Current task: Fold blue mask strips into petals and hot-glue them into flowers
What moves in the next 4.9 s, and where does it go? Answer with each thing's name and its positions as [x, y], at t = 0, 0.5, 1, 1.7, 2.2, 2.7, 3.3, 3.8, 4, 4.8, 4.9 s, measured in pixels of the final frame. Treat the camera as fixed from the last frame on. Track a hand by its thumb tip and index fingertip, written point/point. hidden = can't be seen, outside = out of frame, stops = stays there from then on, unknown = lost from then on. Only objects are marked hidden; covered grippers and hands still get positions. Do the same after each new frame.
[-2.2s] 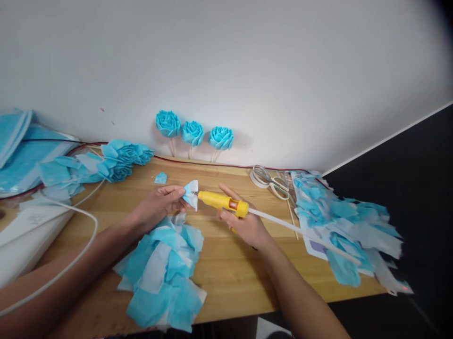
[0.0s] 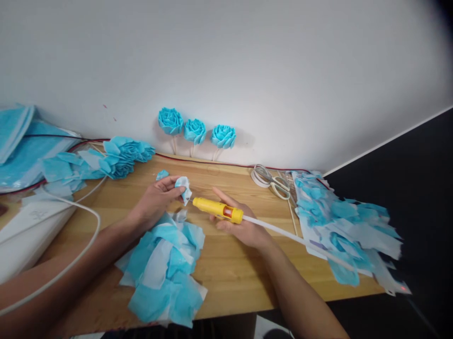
yellow hot glue gun: [220, 210] [243, 199] [250, 205] stops
folded blue and white mask piece: [183, 189] [186, 187] [190, 188] [195, 190] [198, 199] [196, 200] [190, 201] [189, 202] [189, 199] [193, 198] [193, 198]
left hand: [190, 189]/[188, 182] [189, 188]/[189, 182] [192, 192]/[194, 182] [193, 194]/[188, 205] [196, 201]/[189, 211] [195, 195]/[190, 207] [190, 191]/[187, 202] [191, 191]/[188, 201] [189, 190]/[187, 198] stops
right hand: [214, 224]/[213, 187] [250, 207]/[243, 183] [191, 196]/[196, 169] [199, 193]/[198, 172] [203, 189]/[200, 188] [203, 190]/[200, 190] [200, 195]/[192, 197] [198, 197]/[191, 199] [201, 195]/[193, 189] [193, 200]/[193, 181] [193, 200]/[193, 181]

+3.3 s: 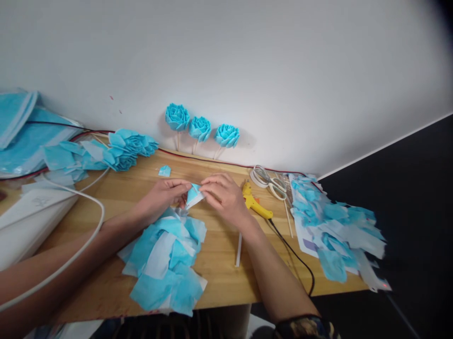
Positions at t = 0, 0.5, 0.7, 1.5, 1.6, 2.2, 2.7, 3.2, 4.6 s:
folded blue and white mask piece: [194, 196] [192, 197] [193, 194] [197, 193] [197, 193] [195, 196] [196, 192] [204, 183] [204, 185]
left hand: [195, 186]/[191, 196] [196, 186]/[191, 196] [193, 185]/[190, 193] [193, 183]/[191, 195] [193, 182]/[192, 192] [196, 190]/[191, 196] [195, 187]/[190, 196] [196, 184]/[193, 196] [179, 182]/[179, 184]
right hand: [203, 191]/[196, 192] [202, 193]/[194, 194] [205, 190]/[198, 184] [197, 194]/[197, 177] [197, 195]/[197, 177] [202, 187]/[201, 177] [196, 192]/[196, 175] [205, 184]/[207, 170] [204, 185]/[205, 171]

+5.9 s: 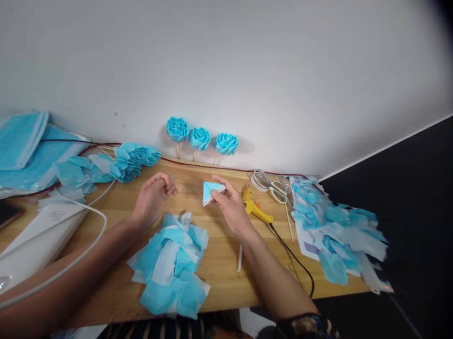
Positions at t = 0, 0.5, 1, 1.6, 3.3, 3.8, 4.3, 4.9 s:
folded blue and white mask piece: [211, 191] [200, 209] [198, 210] [198, 210] [198, 210] [198, 210] [198, 210] [199, 206]
left hand: [172, 183]/[168, 185] [188, 188]/[190, 180] [196, 198]/[197, 184] [194, 195]/[197, 194] unknown
right hand: [211, 191]/[211, 177] [201, 202]/[204, 185] [196, 204]/[193, 202] [203, 197]/[195, 199] [219, 186]/[215, 195] [218, 187]/[213, 178] [206, 198]/[202, 194] [206, 198]/[204, 198]

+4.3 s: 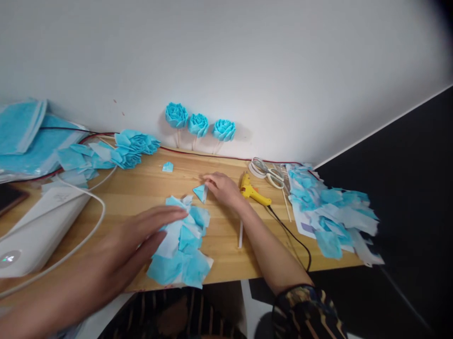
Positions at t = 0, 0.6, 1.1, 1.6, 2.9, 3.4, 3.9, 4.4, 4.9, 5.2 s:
yellow hot glue gun: [250, 191] [250, 191] [250, 191] [250, 191] [250, 191] [250, 191] [250, 191] [248, 188] [264, 174] [237, 178]
folded blue and white mask piece: [200, 192] [200, 190] [200, 187] [200, 179] [195, 172] [198, 175] stops
right hand: [206, 183]/[202, 180] [207, 182]/[205, 182] [206, 177]/[203, 167] [214, 167]/[202, 170] [207, 180]/[202, 167] [206, 182]/[200, 184] [205, 184]/[198, 184] [258, 196]/[249, 179] [256, 180]/[252, 174] [243, 178]/[231, 183]

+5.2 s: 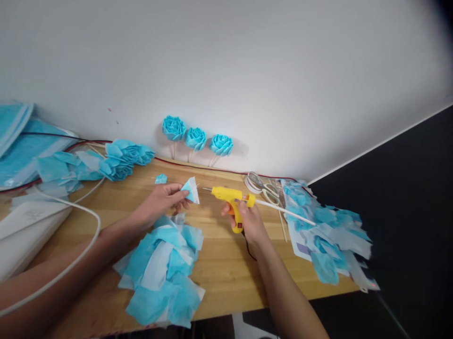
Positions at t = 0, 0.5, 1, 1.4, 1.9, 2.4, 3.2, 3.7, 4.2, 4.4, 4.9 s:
yellow hot glue gun: [232, 197] [227, 204] stops
right hand: [239, 198]/[225, 200] [229, 205]/[217, 196] [227, 205]/[217, 194] [226, 207]/[216, 194] [225, 207]/[217, 194] [224, 208]/[216, 194] [224, 209]/[217, 194] [225, 209]/[217, 194] [223, 212]/[216, 195] stops

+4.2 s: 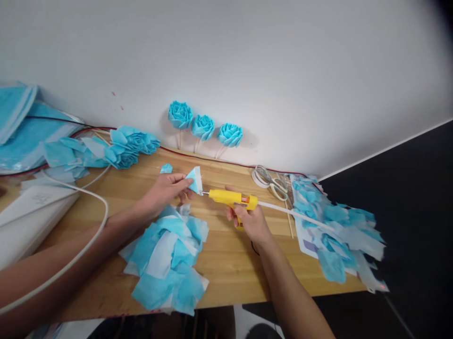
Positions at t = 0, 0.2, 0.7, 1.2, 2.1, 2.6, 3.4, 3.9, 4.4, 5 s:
folded blue and white mask piece: [195, 180] [194, 180] [195, 180] [194, 179] [196, 181] [203, 192] stops
left hand: [198, 182]/[192, 191] [198, 181]/[192, 190] [198, 181]/[193, 190] [198, 181]/[193, 189] [199, 182]/[196, 191] [205, 190]/[201, 198] stops
right hand: [230, 205]/[223, 188] [230, 205]/[223, 187] [229, 205]/[222, 189] [229, 205]/[223, 187] [245, 199]/[228, 192] [241, 198]/[230, 188] [236, 200]/[229, 188] stops

